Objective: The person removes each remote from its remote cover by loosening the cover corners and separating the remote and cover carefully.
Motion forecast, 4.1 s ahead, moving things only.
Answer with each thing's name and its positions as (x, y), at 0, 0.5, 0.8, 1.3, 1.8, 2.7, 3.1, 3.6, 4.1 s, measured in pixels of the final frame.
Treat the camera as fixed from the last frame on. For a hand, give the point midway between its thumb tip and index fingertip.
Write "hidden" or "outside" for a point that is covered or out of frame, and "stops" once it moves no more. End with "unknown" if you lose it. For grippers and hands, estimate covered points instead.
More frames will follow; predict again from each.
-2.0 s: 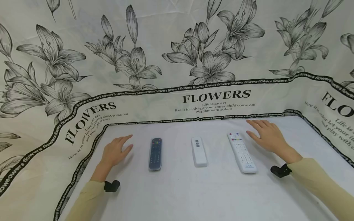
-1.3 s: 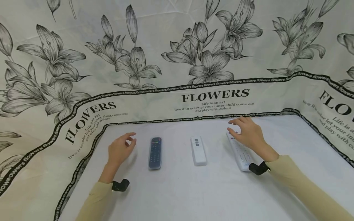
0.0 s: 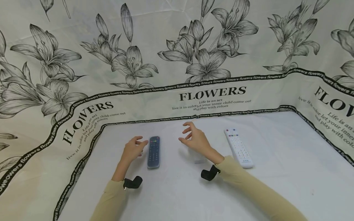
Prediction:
left hand: (150, 138) (151, 141) (152, 143) (154, 146) stops
right hand: (187, 131) (175, 137) (170, 141) (165, 144) stops

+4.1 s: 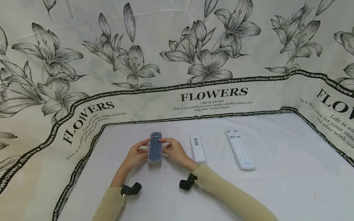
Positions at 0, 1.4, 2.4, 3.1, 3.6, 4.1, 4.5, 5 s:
black remote control: (155, 147) (154, 141) (153, 144) (153, 147) (153, 151) (153, 153) (153, 155) (153, 156)
translucent silicone remote cover: (155, 147) (154, 139) (153, 146) (153, 149) (153, 152) (153, 153) (153, 155) (153, 156)

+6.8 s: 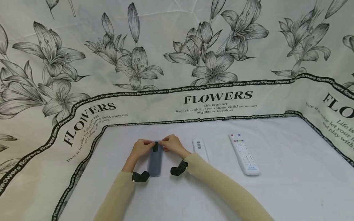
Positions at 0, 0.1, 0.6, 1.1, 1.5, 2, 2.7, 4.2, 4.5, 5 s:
left hand: (159, 142) (159, 142) (159, 141) (158, 139) (158, 138) (157, 138) (157, 137) (153, 132) (154, 132) (155, 134)
right hand: (166, 142) (166, 142) (165, 141) (165, 140) (165, 139) (166, 140) (164, 138) (164, 133) stops

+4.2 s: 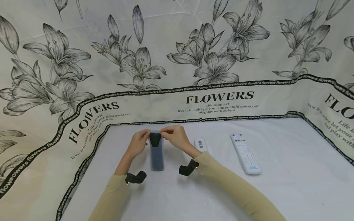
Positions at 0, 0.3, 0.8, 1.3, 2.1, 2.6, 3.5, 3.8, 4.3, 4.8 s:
left hand: (156, 131) (156, 131) (158, 133) (158, 133) (159, 135) (157, 135) (157, 141) (158, 139) (156, 141) (154, 142)
right hand: (166, 132) (166, 132) (167, 133) (167, 133) (168, 136) (167, 137) (167, 142) (167, 140) (166, 141) (165, 143)

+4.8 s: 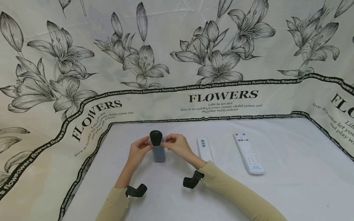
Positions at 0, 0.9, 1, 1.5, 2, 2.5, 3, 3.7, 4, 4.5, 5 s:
translucent silicone remote cover: (159, 152) (158, 152) (159, 152) (158, 153) (159, 154) (159, 156) (159, 157) stops
left hand: (157, 141) (156, 141) (156, 141) (156, 142) (156, 144) (157, 147) (157, 148) (157, 149) (157, 150) (157, 151) (158, 153)
right hand: (168, 142) (168, 143) (168, 143) (169, 142) (170, 144) (170, 146) (170, 148) (171, 150) (171, 151) stops

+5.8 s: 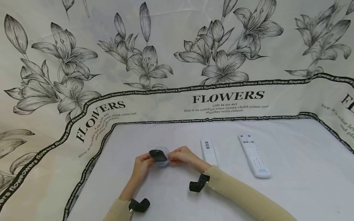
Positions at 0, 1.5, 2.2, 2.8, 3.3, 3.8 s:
black remote control: (159, 157) (154, 170) (162, 167) (165, 162) stops
translucent silicone remote cover: (163, 162) (158, 157) (163, 150) stops
left hand: (161, 157) (159, 158) (163, 152) (165, 152) (167, 156) (168, 156)
right hand: (174, 157) (171, 160) (175, 153) (177, 149) stops

